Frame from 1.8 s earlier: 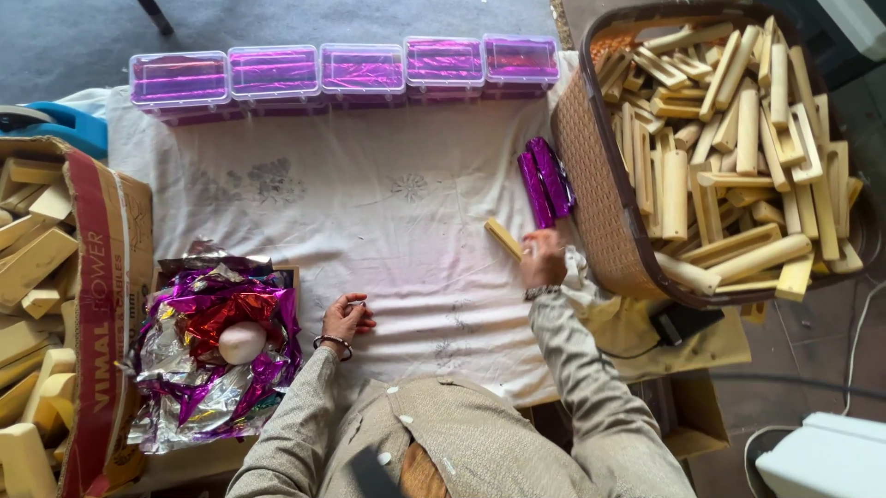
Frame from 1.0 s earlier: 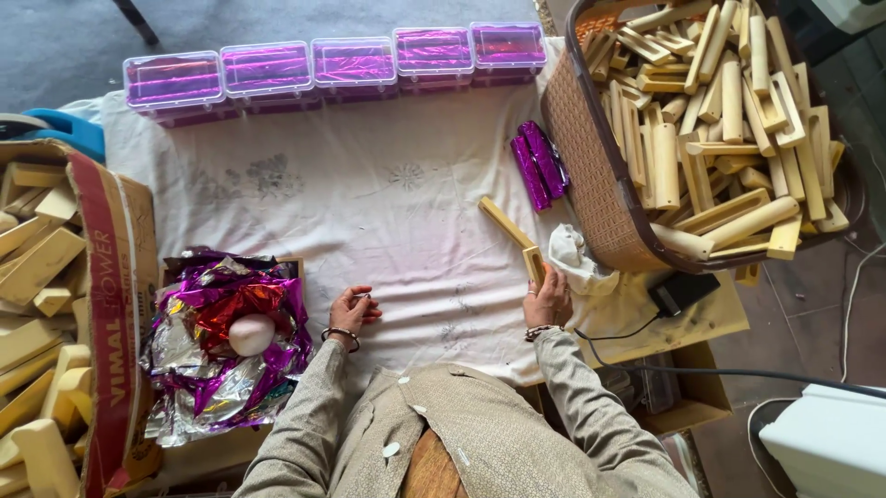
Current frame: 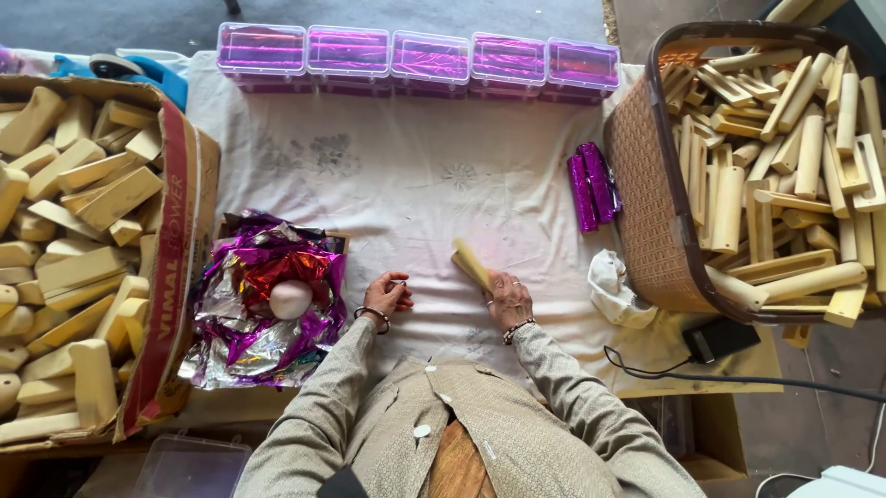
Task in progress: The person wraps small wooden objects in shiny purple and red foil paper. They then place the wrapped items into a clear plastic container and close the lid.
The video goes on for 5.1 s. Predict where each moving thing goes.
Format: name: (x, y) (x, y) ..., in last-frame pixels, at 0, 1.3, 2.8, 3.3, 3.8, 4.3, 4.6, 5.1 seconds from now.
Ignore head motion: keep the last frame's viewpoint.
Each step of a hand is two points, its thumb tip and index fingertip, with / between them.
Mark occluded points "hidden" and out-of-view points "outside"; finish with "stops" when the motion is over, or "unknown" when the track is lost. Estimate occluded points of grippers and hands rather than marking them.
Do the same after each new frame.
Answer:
grooved wooden handle piece: (467, 270) (462, 287) (463, 268) (481, 265) (445, 259) (415, 253) (398, 253) (398, 253)
white wiping rag: (616, 290) (540, 261) (511, 255) (503, 262) (461, 278) (491, 266) (498, 276) (467, 272)
left hand: (403, 283)/(407, 277) (444, 285)/(440, 262) (440, 269)/(444, 287) (454, 286)/(462, 287) (453, 282)/(461, 247) (397, 276)/(392, 267) (440, 287)/(429, 260) (458, 278)/(462, 294)
right hand: (492, 291)/(493, 271) (543, 274)/(537, 255) (501, 250)/(507, 248) (525, 235)/(515, 241) (448, 293)/(449, 270) (481, 278)/(490, 263) (487, 299)/(498, 272) (462, 278)/(467, 264)

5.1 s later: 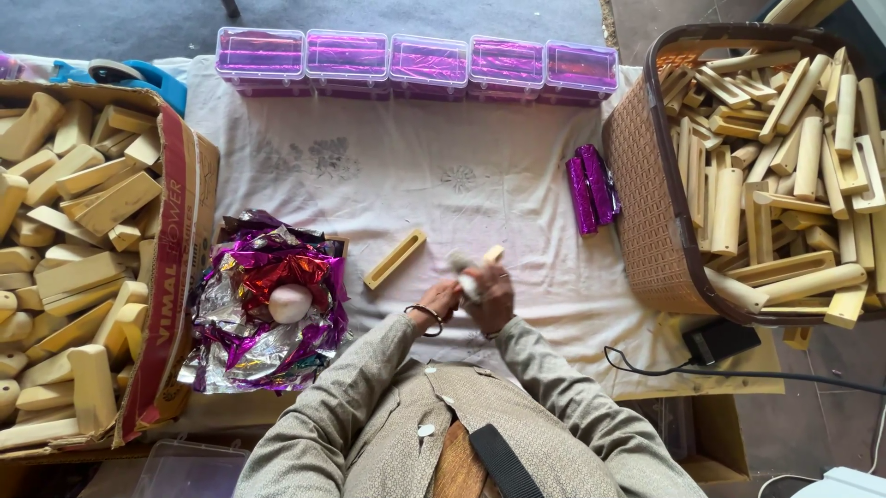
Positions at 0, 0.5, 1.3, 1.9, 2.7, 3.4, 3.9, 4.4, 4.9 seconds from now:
flat wooden handle piece: (483, 264) (477, 255) (432, 258) (437, 254) (460, 261) (447, 289) (450, 269) stops
grooved wooden handle piece: (395, 259) (395, 259) (395, 259) (429, 258) (449, 286) (447, 297) (450, 276) stops
white wiping rag: (467, 277) (493, 274) (517, 276) (570, 281) stops
left hand: (459, 283)/(463, 298) (465, 284)/(464, 271) (418, 274)/(406, 273) (436, 283)/(434, 278) (432, 294)/(432, 247) (442, 305)/(440, 284) (431, 279)/(436, 258) (441, 290)/(429, 253) (448, 278)/(439, 244)
right hand: (462, 282)/(467, 268) (509, 238)/(490, 247) (501, 291)/(508, 278) (501, 277)/(514, 261) (474, 270)/(470, 247) (457, 301)/(454, 279) (463, 284)/(461, 259) (485, 267)/(494, 247) (457, 293)/(466, 261)

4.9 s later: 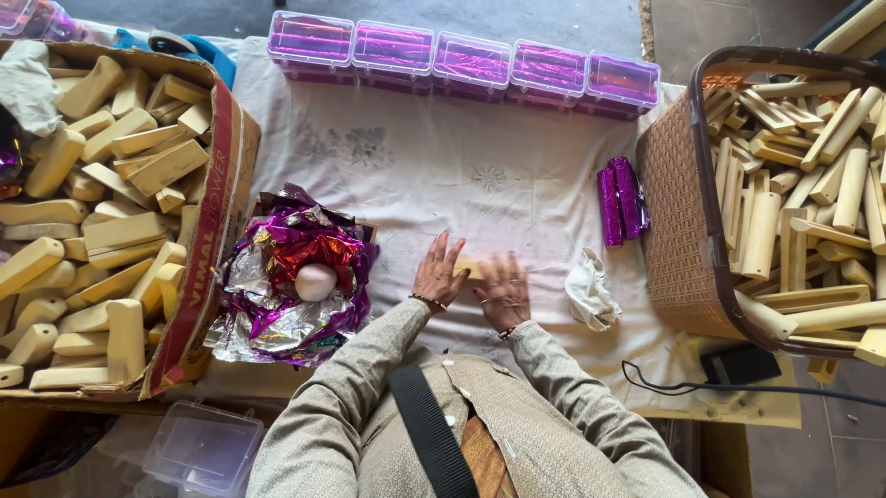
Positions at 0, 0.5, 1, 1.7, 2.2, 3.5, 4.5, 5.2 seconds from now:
flat wooden handle piece: (471, 267) (471, 267) (471, 267) (471, 267) (471, 267) hidden (467, 260) (531, 231)
grooved wooden handle piece: (471, 275) (471, 275) (471, 275) (471, 275) (471, 275) hidden (467, 268) (523, 234)
pale pink stone: (314, 281) (314, 281) (310, 279) (305, 276) (296, 276) stops
red and silver foil sheet: (313, 255) (313, 255) (313, 255) (302, 248) (303, 257) (463, 258) (413, 236) (465, 239)
left hand: (468, 272)/(461, 238) (477, 299)/(473, 299) (343, 261)/(339, 253) (319, 281)/(300, 259) (306, 274)/(283, 261) (367, 248)/(358, 235) (423, 244)/(423, 240) (461, 283)/(474, 272)
right hand: (475, 288)/(487, 257) (441, 322)/(439, 310) (424, 291)/(421, 286) (318, 252)/(328, 219) (344, 260)/(336, 250) (500, 274)/(496, 267) (483, 272)/(486, 251) (534, 257)/(547, 237)

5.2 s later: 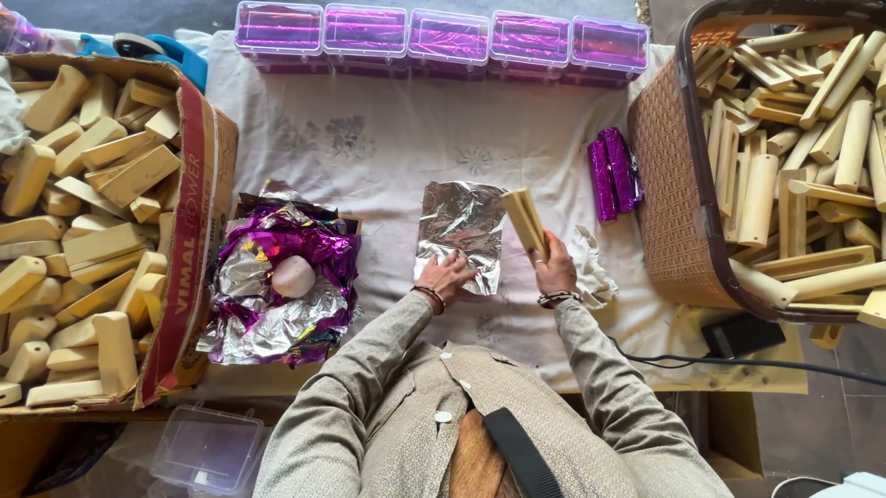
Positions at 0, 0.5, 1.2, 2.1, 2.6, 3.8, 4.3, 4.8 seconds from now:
flat wooden handle piece: (529, 223) (464, 249) (456, 267) hidden hidden hidden hidden hidden
grooved wooden handle piece: (521, 227) (460, 257) (456, 275) hidden hidden hidden hidden hidden
red and silver foil sheet: (461, 235) (461, 236) (461, 236) (458, 230) (456, 232) (456, 247) (456, 254) (456, 255)
left hand: (460, 279)/(473, 267) (454, 316)/(460, 296) (432, 281)/(433, 273) (451, 267)/(451, 254) (442, 260)/(448, 255) (435, 273)/(434, 251) (435, 261)/(434, 255) (438, 277)/(436, 257)
right hand: (532, 249)/(546, 228) (491, 266)/(486, 245) (470, 286)/(470, 256) (479, 255)/(477, 245) (485, 252)/(483, 241) (481, 275)/(478, 254) (482, 264)/(480, 254) (472, 276)/(475, 255)

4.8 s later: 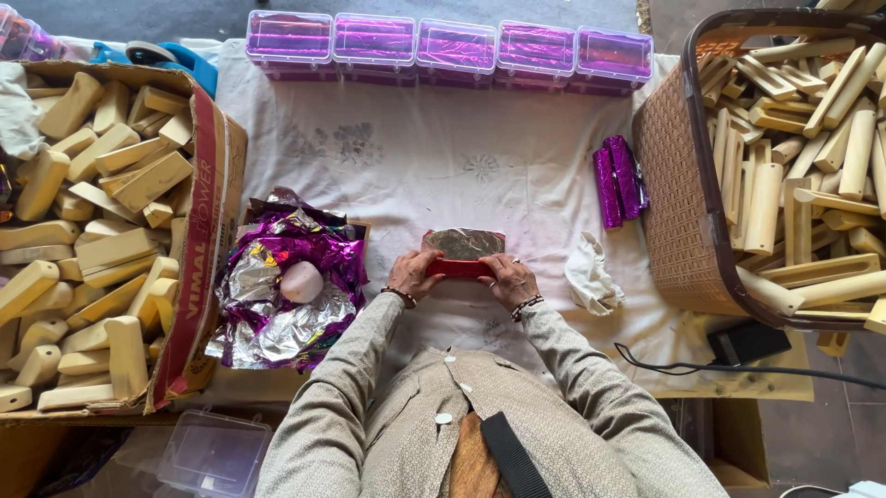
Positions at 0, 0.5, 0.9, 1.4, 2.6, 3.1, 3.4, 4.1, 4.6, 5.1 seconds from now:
left hand: (445, 278)/(443, 258) (440, 260)/(437, 252) (443, 258)/(443, 252) (428, 238)/(430, 231) (441, 253)/(444, 248) (442, 259)/(442, 248) (443, 261)/(441, 244) (449, 278)/(440, 257) (428, 238)/(431, 225) (461, 250)/(460, 237)
right hand: (479, 278)/(483, 257) (481, 264)/(482, 256) (485, 273)/(477, 255) (485, 278)/(476, 257) (489, 262)/(482, 251) (484, 264)/(484, 252) (491, 265)/(484, 254) (484, 275)/(483, 254) (495, 272)/(483, 270) (491, 263)/(481, 251)

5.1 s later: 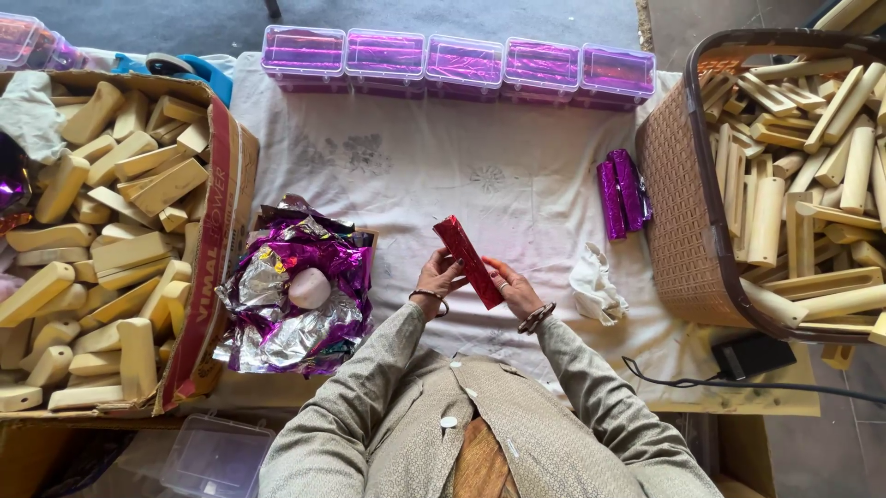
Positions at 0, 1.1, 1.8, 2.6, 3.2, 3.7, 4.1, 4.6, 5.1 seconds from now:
red and silver foil sheet: (468, 261) (608, 203) (633, 185) (627, 190) stops
left hand: (462, 262)/(461, 249) (426, 280)/(428, 276) (424, 278)/(427, 274) (417, 278)/(420, 271) (417, 281)/(417, 276) (416, 293)/(416, 288) (416, 296)/(417, 291) stops
right hand: (491, 276)/(481, 264) (617, 232)/(625, 214) (625, 218)/(649, 199) (598, 412)/(608, 423) (644, 422)/(651, 421) (649, 413)/(657, 409) (608, 445)/(619, 439) (609, 465)/(619, 456) (598, 449)/(612, 433)

